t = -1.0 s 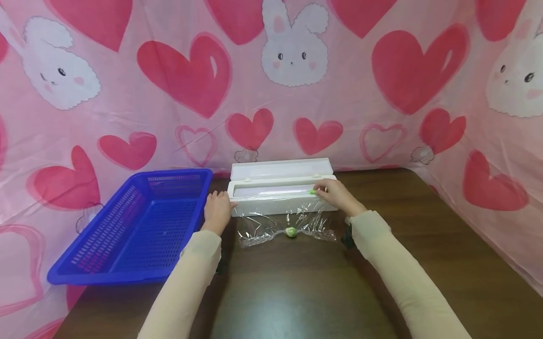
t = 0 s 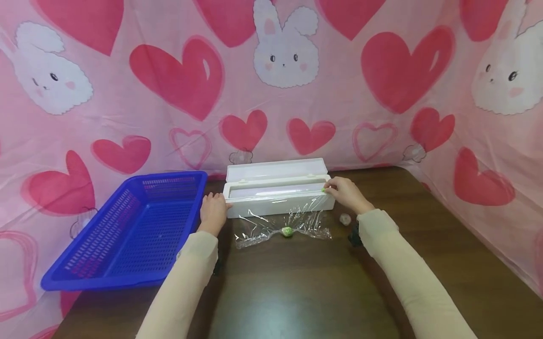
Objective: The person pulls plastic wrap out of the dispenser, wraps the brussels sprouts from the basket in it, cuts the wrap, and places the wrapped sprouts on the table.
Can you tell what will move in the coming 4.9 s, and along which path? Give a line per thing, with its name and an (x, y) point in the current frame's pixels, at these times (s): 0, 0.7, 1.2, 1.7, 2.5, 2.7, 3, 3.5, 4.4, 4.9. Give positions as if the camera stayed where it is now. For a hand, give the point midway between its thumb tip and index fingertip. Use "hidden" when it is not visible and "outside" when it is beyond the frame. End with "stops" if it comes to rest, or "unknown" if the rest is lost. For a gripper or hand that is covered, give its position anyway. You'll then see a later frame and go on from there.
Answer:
left hand: (224, 203) (224, 203) (225, 202) (230, 200) (232, 202) (232, 201) (232, 202) (232, 207) (232, 219) (232, 230)
right hand: (326, 191) (332, 191) (333, 187) (324, 192) (326, 194) (326, 193) (328, 195) (331, 198) (337, 212) (338, 227)

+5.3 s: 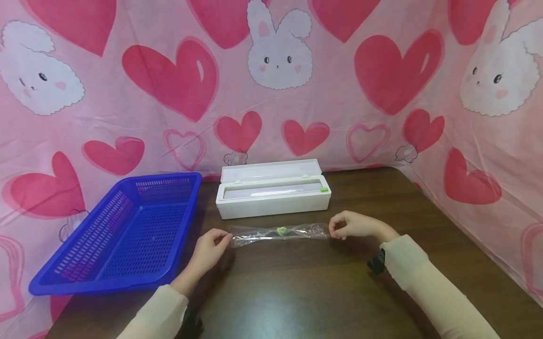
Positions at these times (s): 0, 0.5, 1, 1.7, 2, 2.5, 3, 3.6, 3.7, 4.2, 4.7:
left hand: (229, 239) (233, 250) (234, 253) (231, 249) (234, 244) (251, 236) (267, 233) (275, 232) stops
right hand: (333, 238) (332, 243) (329, 240) (330, 234) (325, 228) (309, 223) (296, 228) (286, 232) stops

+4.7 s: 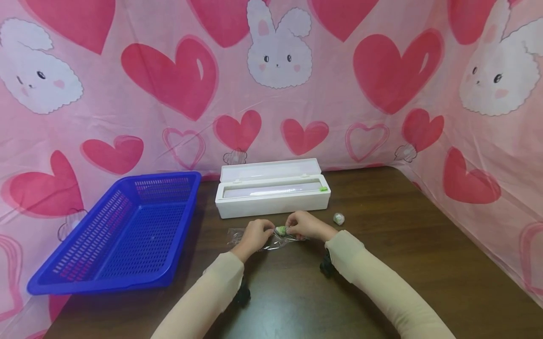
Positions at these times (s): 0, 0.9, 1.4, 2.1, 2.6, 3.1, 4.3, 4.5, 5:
left hand: (274, 231) (274, 232) (280, 239) (277, 240) (278, 242) (274, 242) (275, 242) (275, 242) (276, 233)
right hand: (287, 233) (288, 239) (289, 239) (286, 240) stops

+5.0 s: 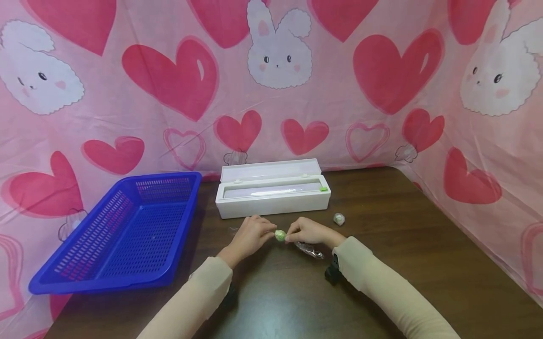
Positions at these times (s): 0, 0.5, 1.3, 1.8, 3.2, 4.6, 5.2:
sheet of clear plastic wrap: (283, 236) (283, 232) (279, 232) (277, 231) (272, 222) stops
right hand: (285, 243) (287, 238) (284, 239) (282, 235) (277, 230) stops

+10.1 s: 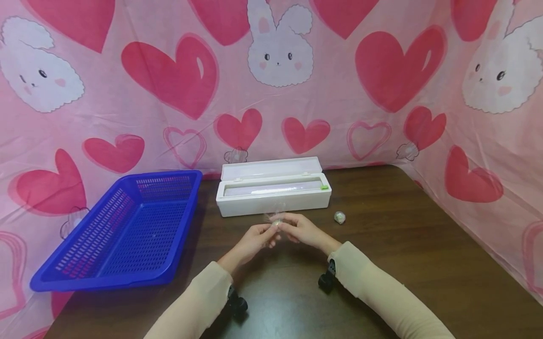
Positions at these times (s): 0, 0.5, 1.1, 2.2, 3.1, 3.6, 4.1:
left hand: (279, 233) (279, 233) (276, 232) (276, 229) (276, 226) stops

